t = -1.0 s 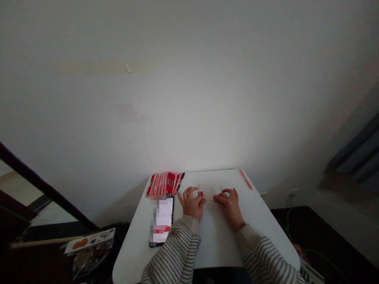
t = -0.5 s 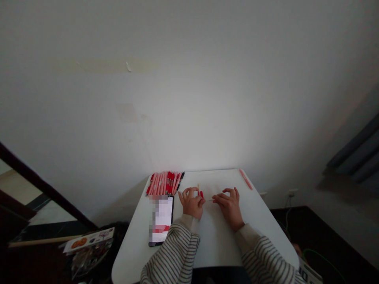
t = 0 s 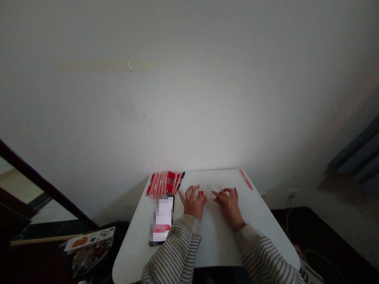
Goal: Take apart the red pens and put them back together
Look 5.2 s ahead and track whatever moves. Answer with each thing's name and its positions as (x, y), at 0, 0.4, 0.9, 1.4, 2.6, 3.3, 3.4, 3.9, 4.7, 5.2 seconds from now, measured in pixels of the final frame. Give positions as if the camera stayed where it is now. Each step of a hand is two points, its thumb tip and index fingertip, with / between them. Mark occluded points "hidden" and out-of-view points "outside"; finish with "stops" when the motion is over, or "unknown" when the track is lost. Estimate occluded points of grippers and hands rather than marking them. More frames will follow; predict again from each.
right hand: (216, 198)/(212, 193) (214, 200)/(211, 198) (214, 199)/(211, 198) (215, 197)/(214, 197) (214, 199)/(212, 199) (214, 200)/(213, 201) (213, 200)/(212, 201) (215, 198)/(210, 194) (215, 200)/(214, 193) (216, 200)/(216, 198)

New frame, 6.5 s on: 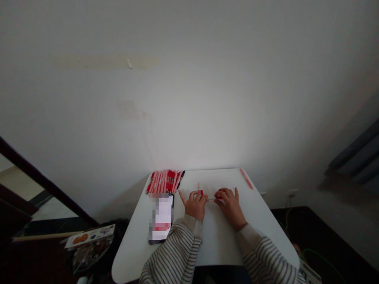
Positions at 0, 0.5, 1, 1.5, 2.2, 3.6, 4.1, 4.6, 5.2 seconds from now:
clear pen barrel with red clip: (217, 197) (218, 197) (217, 197) (218, 196) (223, 194) (224, 190) (223, 195) stops
right hand: (216, 199)/(215, 196) (216, 199)/(216, 197) (216, 199)/(214, 196) (218, 197)/(217, 194) (222, 194)/(221, 191) (226, 193)/(222, 188) (223, 197)/(221, 195) stops

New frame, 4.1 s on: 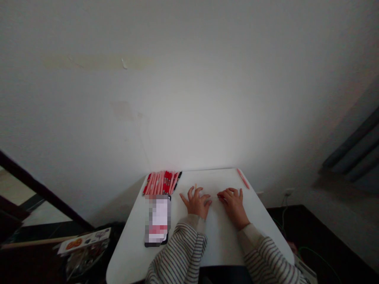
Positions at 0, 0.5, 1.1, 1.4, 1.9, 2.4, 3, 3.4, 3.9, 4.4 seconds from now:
small red pen plunger: hidden hidden hidden (214, 200) (212, 198) (210, 196) (207, 194) stops
right hand: (221, 198)/(218, 196) (219, 198)/(216, 195) (220, 197)/(219, 194) (221, 197)/(218, 194) (222, 196)/(219, 194) (227, 193)/(225, 191) (227, 196)/(221, 194) (226, 197)/(221, 194) (221, 196)/(219, 193) (221, 198)/(216, 192)

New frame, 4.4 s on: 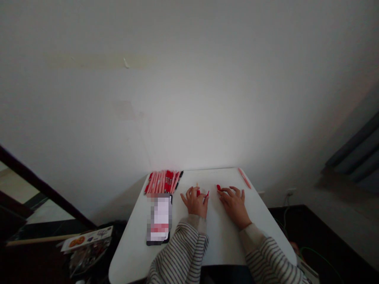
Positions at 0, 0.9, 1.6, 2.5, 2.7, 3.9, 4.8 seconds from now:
small red pen plunger: (207, 194) (214, 198) (211, 192) stops
left hand: (206, 197)/(206, 197) (212, 200)/(213, 200) (210, 196)/(210, 195) (210, 196)/(210, 196) (210, 196)/(209, 196) (197, 201)/(193, 196) (197, 202)/(190, 194)
right hand: (223, 198)/(218, 191) (220, 199)/(217, 195) (227, 194)/(225, 193) (228, 195)/(226, 193) (228, 195)/(226, 193) (217, 192)/(215, 191) (216, 195)/(217, 196)

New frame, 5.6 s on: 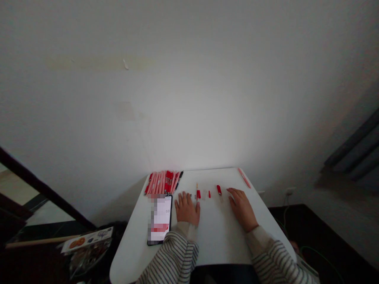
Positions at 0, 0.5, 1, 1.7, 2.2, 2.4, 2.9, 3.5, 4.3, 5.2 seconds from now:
left hand: (196, 203)/(188, 194) (196, 202)/(189, 194) (196, 203)/(189, 194) (197, 202)/(189, 194) (196, 203)/(189, 194) (195, 203)/(188, 193) (207, 199)/(206, 194) (209, 196)/(208, 196) (210, 197)/(210, 197) (212, 199)/(213, 198)
right hand: (231, 197)/(227, 190) (230, 199)/(226, 194) (219, 197)/(215, 190) (215, 195)/(212, 190) (225, 190)/(226, 191) (225, 189)/(226, 192) (226, 189)/(225, 190) (226, 190)/(225, 190) (221, 193)/(221, 193) (219, 196)/(219, 195)

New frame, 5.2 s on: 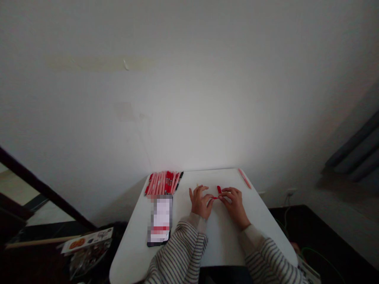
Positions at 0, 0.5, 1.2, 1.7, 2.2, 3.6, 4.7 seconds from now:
right hand: (220, 197)/(220, 196) (220, 197)/(220, 196) (225, 194)/(221, 188) (224, 197)/(221, 193) (224, 197)/(220, 194) (221, 195)/(218, 195) (226, 193)/(223, 191)

